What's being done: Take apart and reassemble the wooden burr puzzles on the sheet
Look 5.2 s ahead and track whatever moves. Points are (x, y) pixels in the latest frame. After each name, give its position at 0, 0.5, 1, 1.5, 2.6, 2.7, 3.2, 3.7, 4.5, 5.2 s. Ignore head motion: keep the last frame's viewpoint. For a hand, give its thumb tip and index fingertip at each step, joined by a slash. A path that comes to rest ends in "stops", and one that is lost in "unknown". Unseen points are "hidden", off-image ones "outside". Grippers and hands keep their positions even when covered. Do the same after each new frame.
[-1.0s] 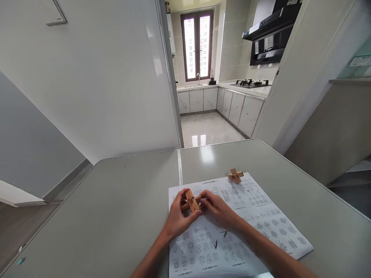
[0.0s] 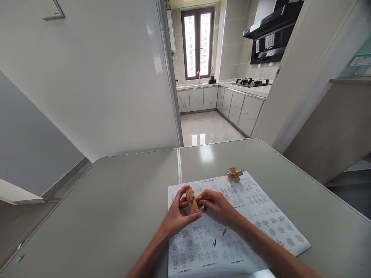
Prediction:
reddish flat-slat wooden cross puzzle: (192, 201) (193, 202) (194, 203) (194, 204) (194, 205) (195, 205) (193, 202) (201, 184) (222, 171) (221, 170)
left hand: (200, 216)/(190, 188) (202, 219)/(191, 188) (202, 218)/(193, 189) (202, 219)/(194, 189) (202, 222)/(196, 193) (202, 222)/(196, 194) (200, 218)/(194, 192) (192, 200)/(189, 186) (193, 199)/(192, 193) (198, 214)/(202, 216)
right hand: (199, 201)/(198, 204) (199, 203)/(200, 206) (199, 204)/(199, 208) (199, 205)/(200, 208) (200, 207)/(198, 207) (200, 206)/(198, 207) (201, 199)/(202, 202) (210, 184)/(209, 189) (222, 176)/(221, 174) (202, 189)/(204, 195)

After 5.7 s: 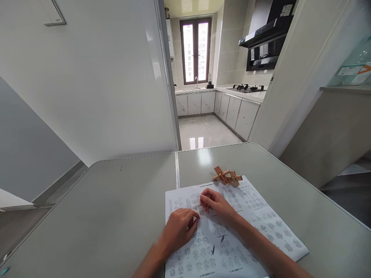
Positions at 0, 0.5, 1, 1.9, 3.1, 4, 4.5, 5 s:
light wooden block burr puzzle: (234, 178) (234, 178) (234, 178) (234, 178) (234, 178) (233, 177) (234, 177) (220, 178)
right hand: (201, 195)/(203, 200) (200, 195)/(202, 201) (200, 194)/(202, 200) (201, 193)/(203, 199) (230, 175)/(224, 182) (232, 174)/(231, 179) (231, 173)/(229, 181) (214, 182)/(213, 193)

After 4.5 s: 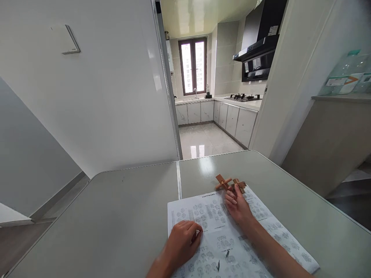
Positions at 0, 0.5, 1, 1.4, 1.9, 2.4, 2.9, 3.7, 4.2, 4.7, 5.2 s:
light wooden block burr puzzle: (238, 186) (223, 188) (204, 207) (200, 212) (196, 220) (194, 217) (194, 218) (194, 219) (195, 221) stops
left hand: (198, 233)/(201, 236) (198, 234)/(201, 236) (198, 228)/(200, 226) (200, 228)/(193, 207) (204, 241)/(198, 206) (200, 230)/(197, 211) (200, 234)/(199, 211) (203, 234)/(197, 212) (205, 234)/(196, 214) (205, 241)/(200, 217) (205, 241)/(200, 215)
right hand: (234, 183)/(232, 190) (218, 192)/(217, 203) (202, 214)/(208, 224) (201, 219)/(205, 227) (199, 230)/(206, 236) (198, 228)/(201, 231) (197, 227)/(197, 235) (199, 229)/(203, 234) (199, 230)/(203, 233) (197, 228)/(208, 236) (197, 230)/(204, 237)

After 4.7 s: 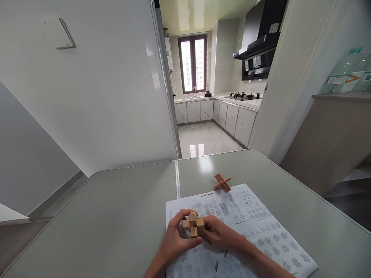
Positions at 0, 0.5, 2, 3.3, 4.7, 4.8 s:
light wooden block burr puzzle: (194, 224) (194, 223) (192, 217) (199, 208) (201, 216) (201, 216)
left hand: (203, 242)/(198, 217) (203, 242)/(198, 215) (202, 228)/(194, 210) (185, 216)/(176, 204) (195, 220)/(198, 219) (195, 220)/(198, 218)
right hand: (195, 229)/(206, 237) (195, 230)/(202, 238) (197, 222)/(191, 213) (201, 208)/(198, 212) (207, 215)/(194, 212) (207, 213)/(194, 212)

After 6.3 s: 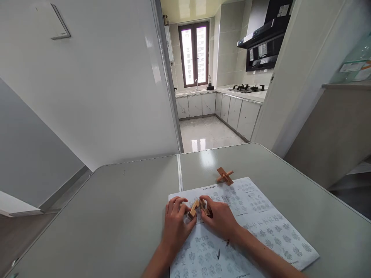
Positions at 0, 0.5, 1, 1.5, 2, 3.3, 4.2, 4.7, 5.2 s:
reddish flat-slat wooden cross puzzle: (225, 176) (225, 176) (225, 176) (225, 176) (225, 176) (224, 175) (207, 189) (197, 206) (194, 210)
light wooden block burr puzzle: (205, 206) (205, 208) (202, 207) (197, 207) (192, 207) (181, 196) stops
light notched wooden block: (178, 199) (178, 199) (178, 199) (178, 199) (185, 210) (173, 202) stops
light notched wooden block: (194, 208) (197, 210) (194, 207) (193, 206) (189, 209) (177, 199) stops
left hand: (193, 212)/(191, 213) (200, 221)/(193, 215) (195, 216)/(192, 211) (195, 215)/(190, 202) (193, 211)/(192, 198) (197, 218)/(202, 219) (196, 215)/(197, 208) (198, 221)/(190, 195) (197, 224)/(192, 195)
right hand: (203, 210)/(199, 201) (202, 211)/(199, 201) (201, 212)/(196, 201) (202, 215)/(193, 202) (202, 203)/(197, 199) (225, 176)/(221, 178) (206, 197)/(204, 205) (202, 213)/(201, 221) (201, 219)/(203, 226)

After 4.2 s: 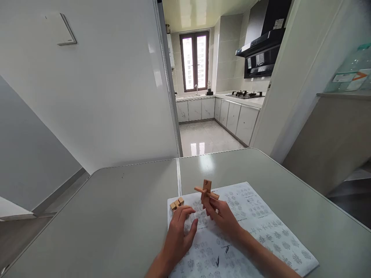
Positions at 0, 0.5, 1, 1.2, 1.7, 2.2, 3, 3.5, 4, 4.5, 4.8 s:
reddish flat-slat wooden cross puzzle: (206, 194) (197, 211) (193, 216) (193, 213) (193, 216) (193, 215) (192, 217) (187, 221) (185, 225) (200, 211) (206, 200)
reddish notched wooden slat: hidden hidden hidden hidden hidden hidden (193, 217) (193, 216) (192, 216) (175, 200) (196, 215)
left hand: (195, 220)/(196, 214) (197, 227)/(189, 199) (196, 230)/(191, 200) (195, 227)/(192, 201) (197, 229)/(195, 205) (196, 231)/(193, 201) (198, 237)/(191, 200) (191, 231)/(185, 198) (188, 228)/(182, 198) (175, 203)/(166, 196) (202, 228)/(189, 203)
right hand: (206, 203)/(204, 210) (201, 219)/(201, 227) (200, 225)/(202, 232) (200, 221)/(210, 230) (200, 222)/(209, 232) (199, 223)/(206, 232) (197, 227)/(206, 235) (194, 228)/(200, 236) (194, 232)/(202, 240) (205, 212)/(211, 220) (213, 200)/(218, 210)

